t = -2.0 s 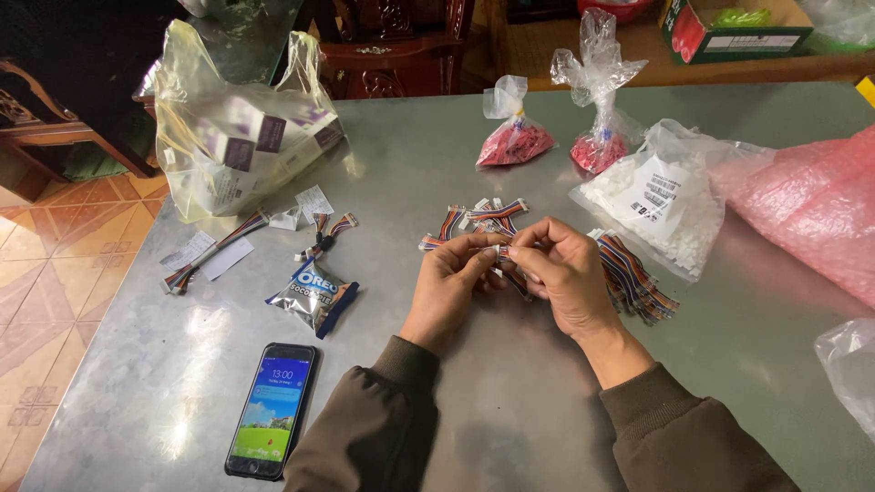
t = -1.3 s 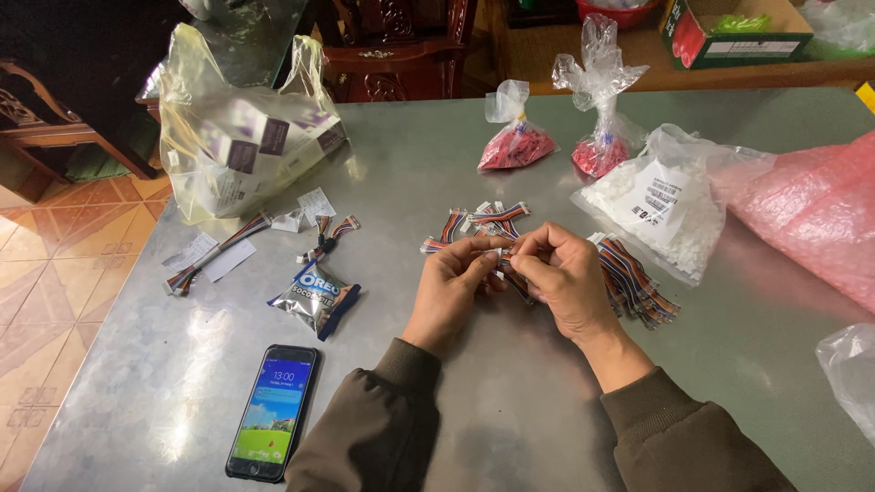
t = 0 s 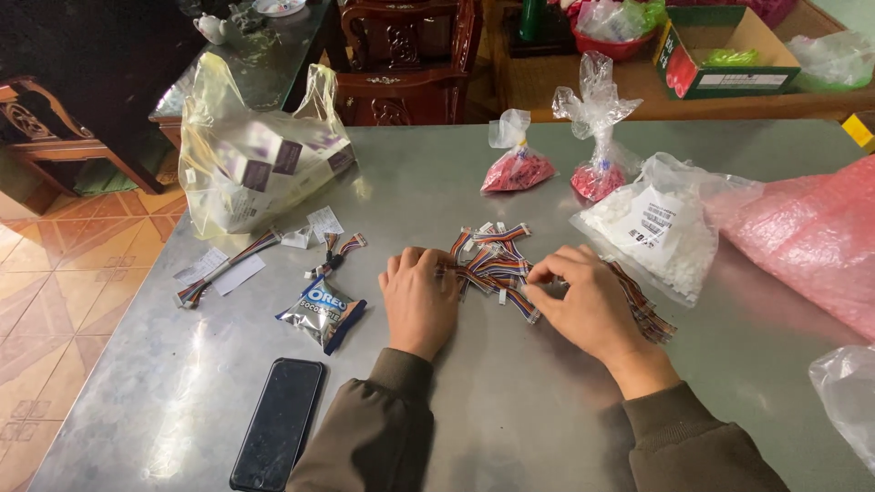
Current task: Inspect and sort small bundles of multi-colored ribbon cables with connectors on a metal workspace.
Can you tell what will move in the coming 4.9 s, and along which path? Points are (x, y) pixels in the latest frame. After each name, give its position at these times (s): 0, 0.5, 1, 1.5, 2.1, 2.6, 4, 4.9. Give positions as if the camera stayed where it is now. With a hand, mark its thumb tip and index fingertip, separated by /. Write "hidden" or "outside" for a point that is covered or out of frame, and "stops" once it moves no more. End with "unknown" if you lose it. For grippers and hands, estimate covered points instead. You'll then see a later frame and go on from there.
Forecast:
multi-colored ribbon cable: (521, 302) (515, 283) (509, 263) (527, 249) (530, 255) (536, 265) (534, 262) (525, 271)
left hand: (448, 278)/(450, 267) (455, 284)/(450, 275) (456, 283)/(449, 276) (507, 275)/(497, 280) (496, 278)/(501, 283) (514, 292)/(516, 297) (496, 266)/(502, 261) (495, 271)/(501, 259)
right hand: (531, 287)/(532, 283) (519, 299)/(522, 298) (533, 269)/(533, 259) (514, 270)/(517, 260) (513, 267)/(517, 284) (523, 255)/(521, 259) (516, 271)/(524, 272) (505, 280)/(511, 282)

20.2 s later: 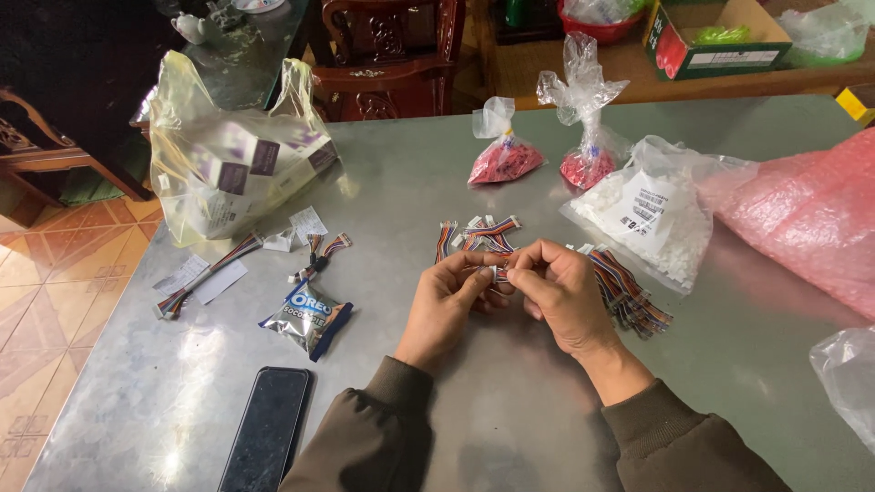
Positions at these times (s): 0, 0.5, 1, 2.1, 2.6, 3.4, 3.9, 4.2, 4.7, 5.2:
multi-colored ribbon cable: (502, 279) (495, 285) (493, 261) (476, 279) hidden hidden hidden hidden hidden hidden
multi-colored ribbon cable: hidden hidden hidden hidden (498, 273) (506, 272) (512, 276) (511, 254) (511, 256) (504, 259)
left hand: (491, 271)/(503, 259) (489, 269)/(501, 260) (454, 257)/(460, 244) (436, 249)/(437, 228) (493, 271)/(483, 245) (458, 253)/(459, 302) (485, 299)/(470, 283) (485, 297)/(478, 287) (496, 278)/(492, 267) (493, 269)/(490, 263)
right hand: (506, 274)/(517, 281) (506, 277)/(512, 279) (532, 268)/(543, 271) (501, 290)/(498, 273) (502, 259)/(511, 278) (501, 256)/(498, 271) (503, 261)/(500, 269) (506, 254)/(500, 268) (509, 267)/(514, 264) (497, 273)/(503, 273)

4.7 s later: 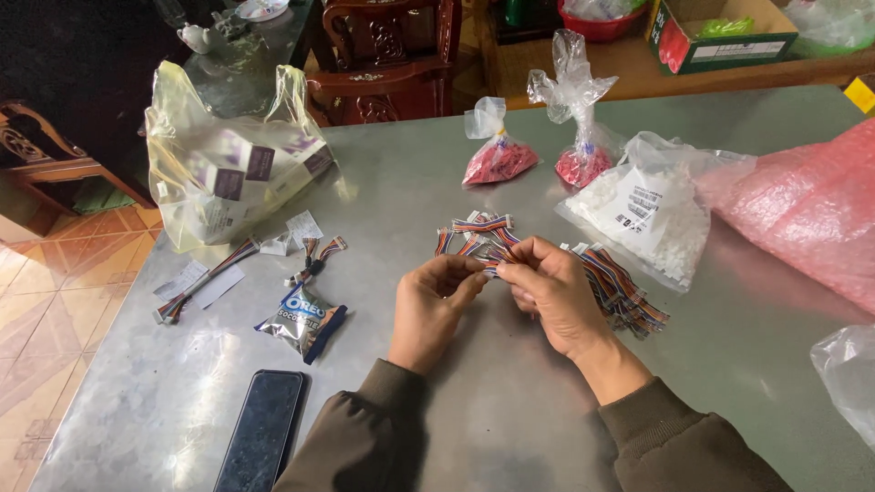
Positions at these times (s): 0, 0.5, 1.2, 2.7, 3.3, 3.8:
left hand: (486, 279)/(482, 269) (483, 271)/(480, 264) (470, 267)/(478, 254) (482, 269)/(486, 268) (479, 276)/(484, 256) (474, 277)/(488, 260)
right hand: (499, 268)/(504, 265) (486, 274)/(493, 274) (495, 284)/(500, 284) (487, 274)/(494, 271) (495, 282)/(504, 279) (492, 280)/(506, 285)

